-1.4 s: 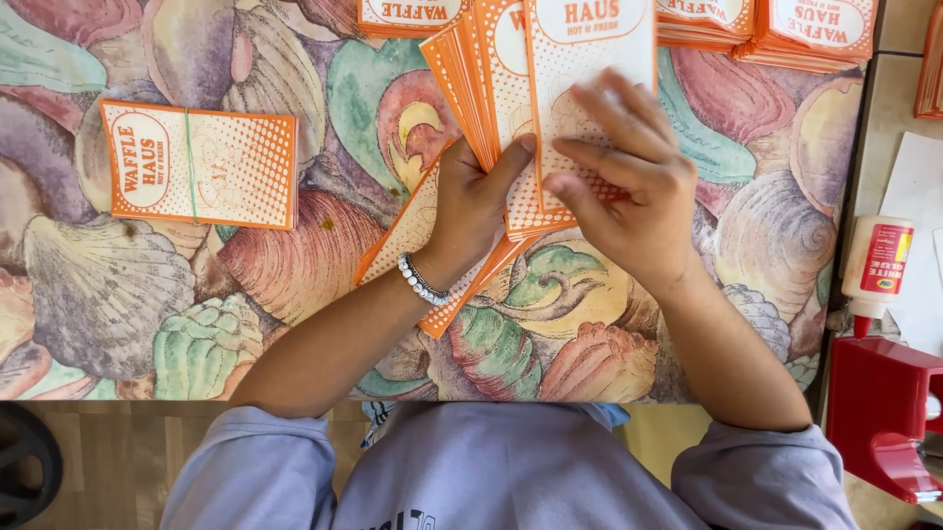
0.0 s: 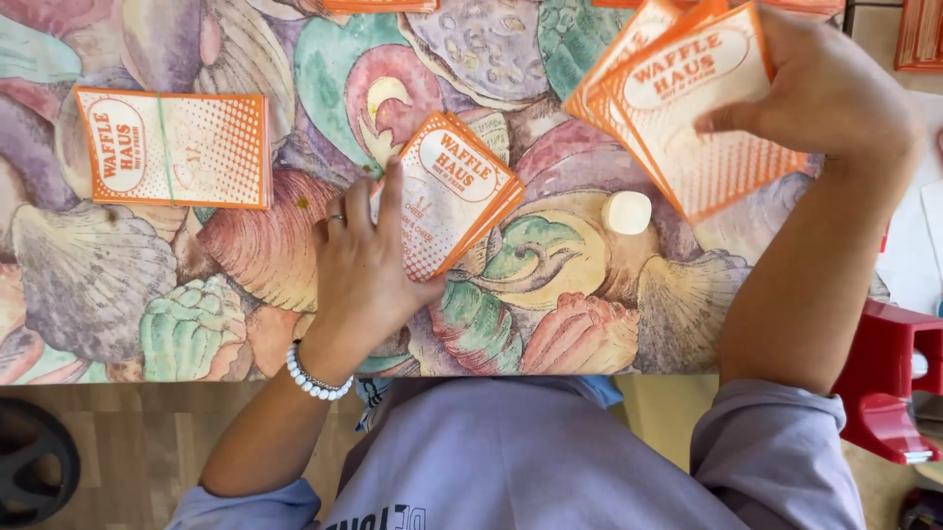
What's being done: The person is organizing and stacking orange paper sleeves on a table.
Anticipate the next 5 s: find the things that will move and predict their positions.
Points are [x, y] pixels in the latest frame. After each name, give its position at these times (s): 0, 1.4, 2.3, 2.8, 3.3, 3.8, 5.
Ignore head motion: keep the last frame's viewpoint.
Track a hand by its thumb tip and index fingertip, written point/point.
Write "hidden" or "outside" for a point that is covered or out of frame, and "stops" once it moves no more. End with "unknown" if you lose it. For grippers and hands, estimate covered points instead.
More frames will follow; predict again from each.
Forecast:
fanned bunch of orange paper sleeves: [700, 110] [664, 134] stops
loose stack of orange paper sleeves: [445, 196] [430, 223] [444, 215] [444, 214] [411, 229] [361, 225] [362, 129]
rubber-banded bundle of orange paper sleeves: [174, 149] [174, 149] [174, 149] [174, 149] [174, 149] [174, 149] [210, 128]
left hand: [447, 286]/[394, 162] [315, 269]/[278, 171] [388, 243]/[362, 146] [425, 221]/[380, 212] [340, 212]/[274, 168] [303, 218]/[289, 163] [174, 144]/[177, 126]
right hand: [702, 128]/[710, 57] [489, 179]/[509, 163] [496, 182]/[500, 172] [490, 184]/[494, 182] [464, 214]/[482, 227] [418, 223]/[437, 177] [429, 128]/[427, 113]

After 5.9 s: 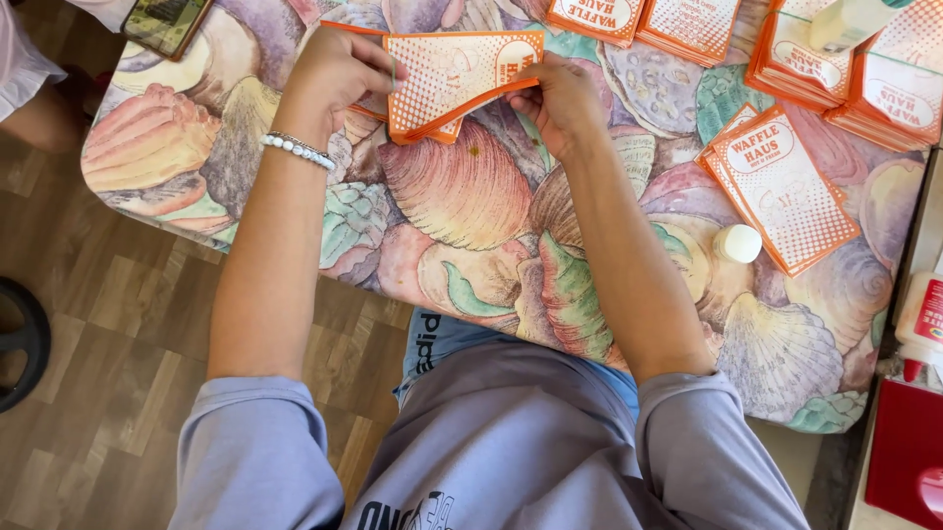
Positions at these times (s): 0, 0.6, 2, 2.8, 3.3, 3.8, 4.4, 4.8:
loose stack of orange paper sleeves: [461, 81] [458, 69] [454, 89] [461, 105] [469, 101] hidden hidden hidden
rubber-banded bundle of orange paper sleeves: [380, 97] [402, 105] [451, 118] [465, 120] [473, 123] [505, 77] [501, 88] [519, 93]
left hand: [397, 92]/[403, 75] [419, 93]/[402, 23] [490, 116]/[454, 57] [470, 106]/[449, 58] [484, 108]/[477, 76] unknown
right hand: [518, 74]/[514, 67] [520, 86]/[510, 78] [504, 99]/[515, 93] [531, 87]/[529, 68] [549, 52]/[535, 64] [548, 83]/[551, 56] [543, 104]/[553, 47] [569, 39]/[581, 48]

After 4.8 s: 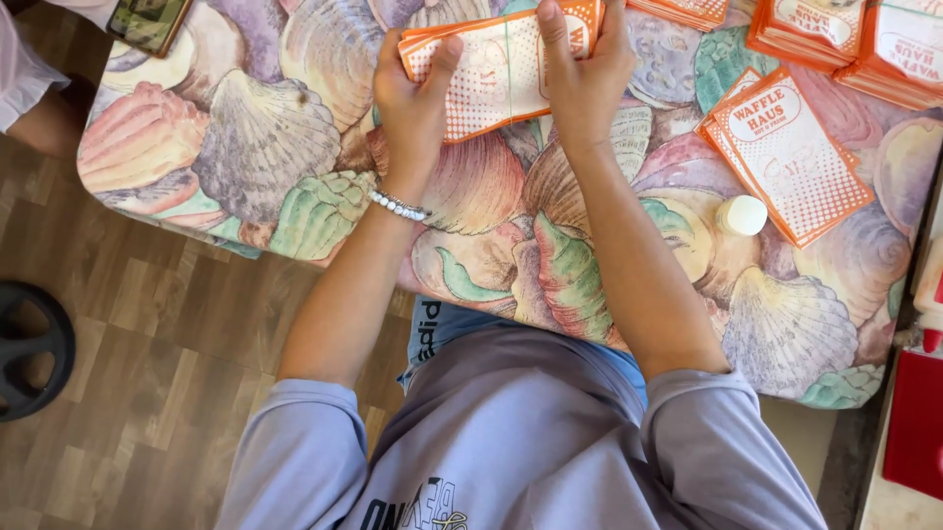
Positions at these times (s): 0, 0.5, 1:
rubber-banded bundle of orange paper sleeves: [498, 68] [478, 48] [508, 53]
left hand: [448, 39]/[434, 55] [396, 43]/[413, 60] [466, 49]/[395, 4]
right hand: [547, 6]/[563, 16] [528, 44]/[578, 19] [522, 84]/[545, 26]

